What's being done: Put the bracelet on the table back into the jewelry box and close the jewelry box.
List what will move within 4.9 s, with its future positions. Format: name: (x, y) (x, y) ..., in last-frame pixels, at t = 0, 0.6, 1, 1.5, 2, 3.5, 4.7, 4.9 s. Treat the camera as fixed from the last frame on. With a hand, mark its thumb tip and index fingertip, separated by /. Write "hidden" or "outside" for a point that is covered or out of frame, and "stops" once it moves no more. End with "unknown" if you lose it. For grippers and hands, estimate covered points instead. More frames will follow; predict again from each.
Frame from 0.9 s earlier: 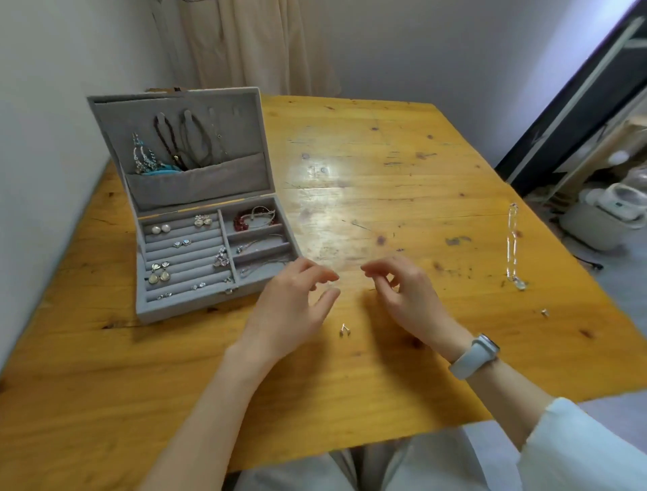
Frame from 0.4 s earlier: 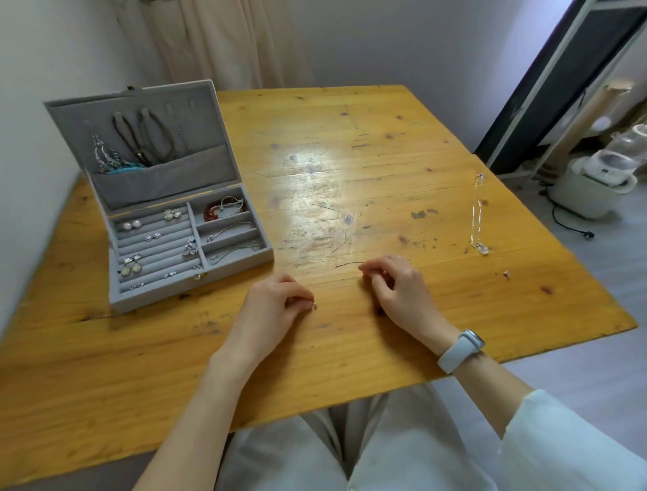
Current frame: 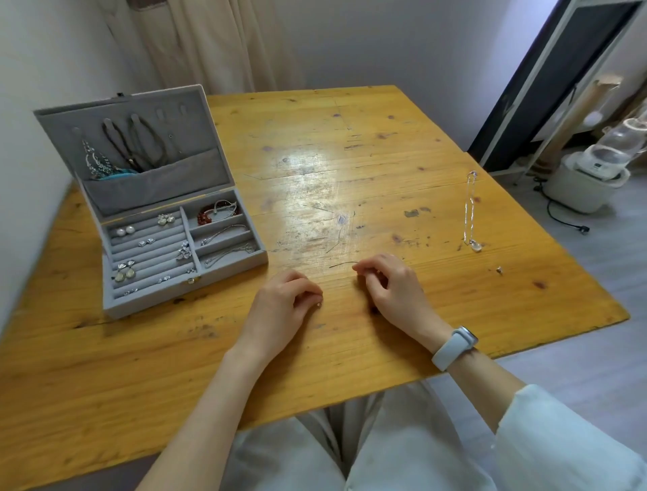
small stud earring: (317, 302) hidden hidden hidden hidden (436, 146) stops
thin silver chain with pendant: (470, 214) (470, 214) (470, 214) (470, 214) (470, 214) (466, 224) (428, 163) (418, 167)
left hand: (318, 298)/(321, 292) (289, 279)/(291, 274) (320, 263)/(321, 260) (408, 193)/(415, 190) (432, 146)/(434, 146) (436, 188)/(444, 174) (393, 156)/(392, 157) (386, 166)/(384, 166)
right hand: (365, 272)/(353, 269) (319, 296)/(317, 285) (343, 280)/(340, 280) (456, 195)/(452, 194) (452, 144)/(448, 147) (466, 189)/(465, 194) (478, 156)/(467, 156) (466, 152)/(456, 157)

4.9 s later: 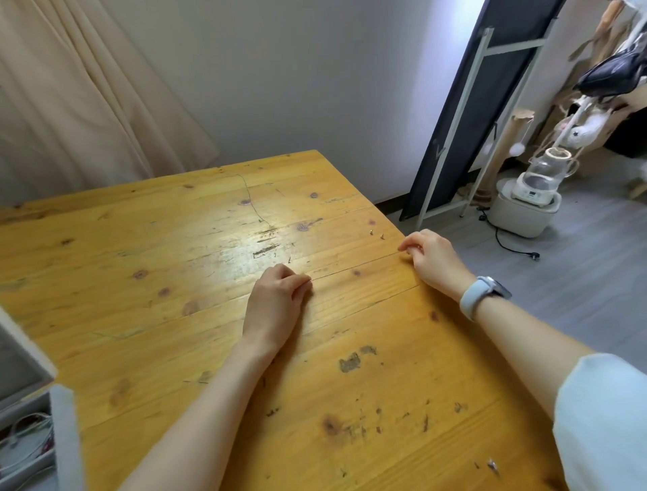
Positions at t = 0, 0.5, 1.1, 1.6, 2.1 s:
gray jewelry box with hinged lid: (28, 405) (28, 405) (28, 405) (28, 401) (15, 409)
left hand: (308, 281)/(308, 277) (311, 284)/(306, 287) (207, 325)/(202, 289) outside outside
right hand: (409, 243)/(398, 247) (407, 253)/(395, 239) (293, 288)/(273, 280) outside outside

